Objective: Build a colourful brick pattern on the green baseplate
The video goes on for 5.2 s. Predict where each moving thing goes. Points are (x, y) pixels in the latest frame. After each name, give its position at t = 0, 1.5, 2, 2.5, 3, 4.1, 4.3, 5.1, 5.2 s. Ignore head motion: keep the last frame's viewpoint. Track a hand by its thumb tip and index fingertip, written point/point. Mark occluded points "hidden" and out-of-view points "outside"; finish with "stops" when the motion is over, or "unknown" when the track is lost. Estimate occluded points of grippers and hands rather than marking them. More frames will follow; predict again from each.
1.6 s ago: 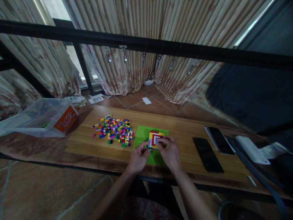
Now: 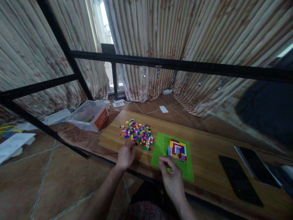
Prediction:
dark blue brick: hidden hidden hidden hidden hidden (168, 153) (175, 152) stops
left hand: (135, 148)/(137, 145) (137, 143)/(137, 141) (136, 143)/(138, 140) (137, 144)/(138, 137) (137, 144)/(140, 139) (167, 154)/(168, 154) (175, 153)/(177, 153) (175, 153)/(175, 149) (174, 153)/(175, 149)
right hand: (161, 161)/(159, 159) (179, 166)/(175, 164) (187, 165)/(185, 164) (170, 165)/(169, 161) (150, 146)/(149, 143) (181, 167)/(177, 163) (190, 166)/(186, 163) (180, 151)/(183, 149) (180, 151)/(183, 149)

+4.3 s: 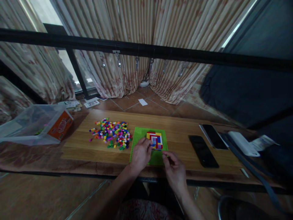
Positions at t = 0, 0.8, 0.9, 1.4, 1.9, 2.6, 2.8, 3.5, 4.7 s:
left hand: (151, 147)/(153, 146) (151, 146)/(151, 142) (151, 146)/(151, 142) (140, 150)/(141, 145) (120, 153)/(123, 149) (131, 147)/(133, 149) (123, 148)/(126, 146) (129, 149)/(131, 150) (147, 145)/(150, 141)
right hand: (165, 156)/(161, 153) (156, 143)/(160, 140) (156, 142)/(159, 140) (164, 143)/(164, 140) (168, 148)/(167, 147) stops

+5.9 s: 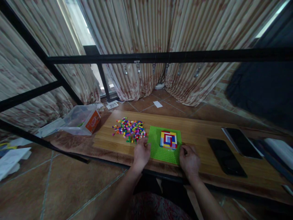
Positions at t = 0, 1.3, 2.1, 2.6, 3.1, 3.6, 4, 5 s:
green brick: hidden (146, 153) (137, 146) (132, 142) hidden hidden hidden hidden
magenta brick: hidden hidden hidden hidden hidden (135, 130) (137, 129) (163, 138)
left hand: (149, 143)/(149, 139) (146, 155)/(145, 154) (137, 147)/(136, 147) (131, 143)/(134, 140) (132, 143)/(135, 141) (136, 133)/(137, 130) (137, 130)/(138, 130) (160, 137)/(162, 137)
right hand: (183, 148)/(181, 147) (149, 151)/(148, 150) (138, 144)/(138, 147) (145, 142)/(144, 140) (142, 140)/(142, 140) (145, 140)/(142, 140) (146, 138)/(143, 137) (180, 160)/(177, 159)

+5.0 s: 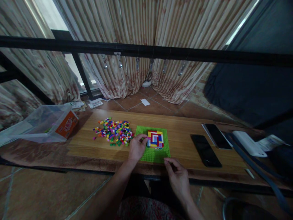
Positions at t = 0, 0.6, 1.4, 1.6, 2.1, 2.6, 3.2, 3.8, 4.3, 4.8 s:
left hand: (147, 139)/(149, 138) (149, 142)/(150, 141) (149, 143)/(150, 142) (149, 143)/(150, 141) (149, 143)/(151, 140) (149, 143)/(150, 137) (150, 139)/(149, 136) (150, 139)/(149, 137) (116, 145)/(117, 142) (109, 140)/(114, 137)
right hand: (166, 162)/(163, 160) (165, 161)/(163, 160) (168, 157)/(165, 157) (167, 158)/(165, 157) (168, 157)/(166, 156) (168, 157)/(166, 156) (165, 139)/(163, 139) (163, 140)/(161, 141) (166, 142)/(164, 143) (164, 143)/(163, 145)

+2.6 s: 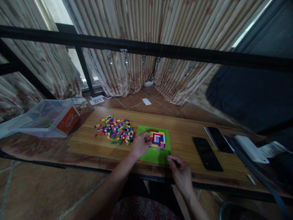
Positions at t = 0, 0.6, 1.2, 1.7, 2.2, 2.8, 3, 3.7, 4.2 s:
left hand: (150, 143)/(152, 137) (151, 139)/(151, 136) (151, 139)/(151, 137) (117, 143)/(119, 141) (110, 138)/(115, 136) (113, 135)/(114, 135) (113, 134)/(113, 134) (150, 139)/(151, 138) (150, 139)/(151, 137)
right hand: (170, 158)/(167, 157) (166, 140)/(165, 140) (165, 141)/(162, 141) (168, 143)/(165, 144) (166, 144)/(165, 145) (166, 144)/(164, 144) stops

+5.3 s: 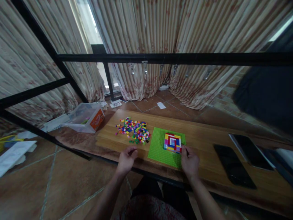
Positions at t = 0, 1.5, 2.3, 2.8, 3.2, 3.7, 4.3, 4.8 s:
left hand: (137, 151)/(137, 150) (128, 136)/(128, 134) (166, 144)/(169, 144) (167, 144)/(169, 144) (164, 145)/(165, 144) (166, 145)/(168, 143) (165, 145)/(168, 142) (166, 142)/(167, 140)

